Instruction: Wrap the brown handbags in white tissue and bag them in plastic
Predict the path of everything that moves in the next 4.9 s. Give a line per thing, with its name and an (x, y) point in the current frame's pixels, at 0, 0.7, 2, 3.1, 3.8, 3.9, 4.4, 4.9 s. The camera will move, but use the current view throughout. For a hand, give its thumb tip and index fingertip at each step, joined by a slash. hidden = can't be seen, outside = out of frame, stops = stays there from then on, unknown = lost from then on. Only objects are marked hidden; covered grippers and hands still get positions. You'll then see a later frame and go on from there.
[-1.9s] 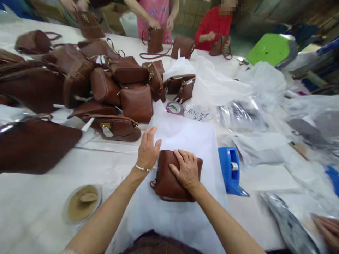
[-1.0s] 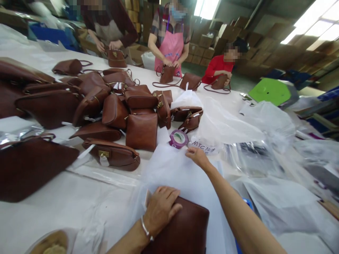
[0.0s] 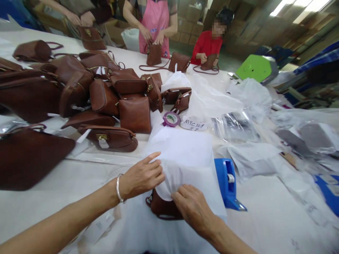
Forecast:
small brown leather handbag: (169, 198) (168, 204) (176, 189) (181, 184) (174, 190) (176, 190) (180, 190) (180, 190)
white tissue sheet: (183, 183) (176, 191) (177, 188) (178, 202) (175, 209) (177, 203) (180, 193) (182, 193)
left hand: (163, 175)/(159, 179) (146, 199)/(146, 202) (176, 183)/(183, 174) (170, 212)/(182, 211) (167, 209)/(175, 204) (169, 226)/(175, 198) (157, 235)/(157, 205) (161, 203)/(160, 188)
right hand: (175, 197)/(176, 204) (165, 199)/(162, 181) (162, 210)/(164, 185) outside/(176, 245) (184, 195)/(184, 199) (183, 189)/(182, 194) (181, 187)/(184, 190) (181, 187)/(186, 190)

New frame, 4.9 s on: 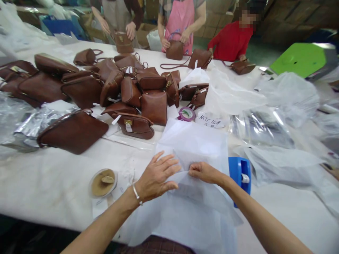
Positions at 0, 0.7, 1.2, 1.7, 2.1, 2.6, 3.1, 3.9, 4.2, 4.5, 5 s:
small brown leather handbag: (191, 178) (191, 178) (194, 180) (189, 175) (190, 173) (187, 172) (189, 173) (187, 172) (191, 173) (190, 174) (188, 173)
white tissue sheet: (190, 180) (187, 175) (194, 179) (189, 175) (189, 173) (189, 172) (191, 173) (187, 171) stops
left hand: (170, 178)/(170, 168) (167, 169)/(163, 172) (197, 189)/(198, 191) (191, 197)/(197, 184) (186, 180)/(195, 179) (185, 178)/(191, 172) (187, 182)/(191, 171) (185, 178)/(179, 176) (166, 155)/(160, 147) (162, 162)/(156, 152) (157, 167)/(158, 151)
right hand: (190, 175)/(194, 178) (192, 174)/(195, 178) (192, 173)/(194, 177) (225, 192)/(213, 170) (226, 185)/(222, 189) (224, 196)/(220, 196) (203, 197)/(203, 184) (188, 180)/(186, 173) (189, 178)/(189, 178) (189, 177)/(191, 179) (188, 168)/(191, 171)

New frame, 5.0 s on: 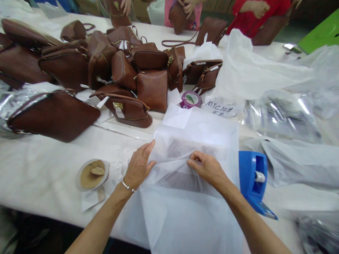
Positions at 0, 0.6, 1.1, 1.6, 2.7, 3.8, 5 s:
left hand: (153, 159)/(153, 141) (172, 177)/(166, 167) (157, 171)/(152, 168) (147, 153)/(145, 151) (169, 155)/(172, 151) (184, 190)/(184, 163) (175, 159)/(170, 158)
right hand: (190, 161)/(193, 165) (190, 161)/(192, 163) (191, 161)/(194, 164) (192, 161)/(195, 164) (192, 161)/(195, 163) (195, 165)/(198, 168) (182, 179)/(177, 168)

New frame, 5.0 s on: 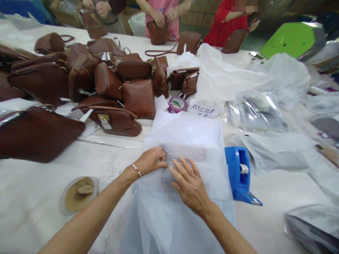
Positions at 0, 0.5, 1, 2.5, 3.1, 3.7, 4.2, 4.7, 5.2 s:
left hand: (168, 164)/(163, 164) (146, 165)/(145, 163) (176, 178)/(182, 173) (180, 177)/(184, 164) (180, 178)/(184, 164) (182, 182)/(184, 165) (184, 186)/(185, 166) (184, 185)/(184, 166) (182, 184)/(178, 161)
right hand: (176, 183)/(170, 172) (174, 179)/(169, 165) (173, 179)/(170, 163) (256, 185)/(249, 188) (268, 212)/(262, 216) (218, 184)/(222, 189) (193, 165)/(189, 158) (200, 157)/(197, 133) (232, 171)/(231, 170)

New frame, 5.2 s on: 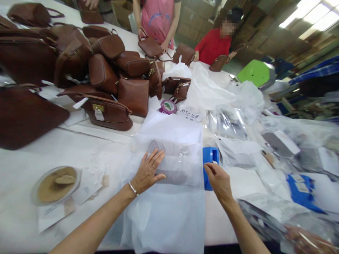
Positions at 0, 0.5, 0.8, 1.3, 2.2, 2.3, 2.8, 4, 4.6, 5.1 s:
left hand: (166, 175)/(164, 155) (151, 156)/(153, 146) (151, 156)/(152, 146) (150, 157)/(152, 147) (148, 160)/(146, 146) (147, 160)/(144, 145) (147, 161)/(145, 145) (153, 156)/(153, 146) (155, 192)/(156, 195) (150, 177)/(152, 183)
right hand: (205, 165)/(205, 165) (215, 175)/(213, 176) (223, 183)/(225, 188) (219, 198)/(220, 204) (157, 155)/(149, 151) (156, 156)/(147, 152) (155, 138)/(154, 128) (170, 155)/(174, 140) (172, 155)/(176, 141) (180, 190)/(174, 187)

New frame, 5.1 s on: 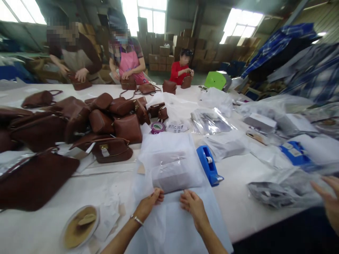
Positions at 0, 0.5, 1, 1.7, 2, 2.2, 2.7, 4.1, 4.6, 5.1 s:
small brown leather handbag: (171, 173) (171, 171) (169, 171) (166, 170) (168, 171) (165, 172) (164, 168) (221, 121) (209, 127) (217, 127)
white tissue sheet: (171, 173) (171, 171) (169, 171) (167, 170) (168, 171) (165, 172) (165, 168) (219, 121) (209, 127) (217, 127)
left hand: (158, 189)/(162, 196) (160, 166)/(160, 156) (153, 166)/(152, 156) (151, 160)/(152, 152) (160, 156)/(161, 151) (159, 158)/(159, 154) (155, 154)/(157, 152) unknown
right hand: (185, 190)/(182, 192) (181, 184)/(177, 185) (178, 185)/(177, 187) (177, 183)/(177, 186) (176, 181)/(176, 183) (176, 180)/(177, 183) (172, 173)/(172, 172) (223, 121)/(224, 121) (214, 126)/(214, 126) (223, 129)/(223, 128)

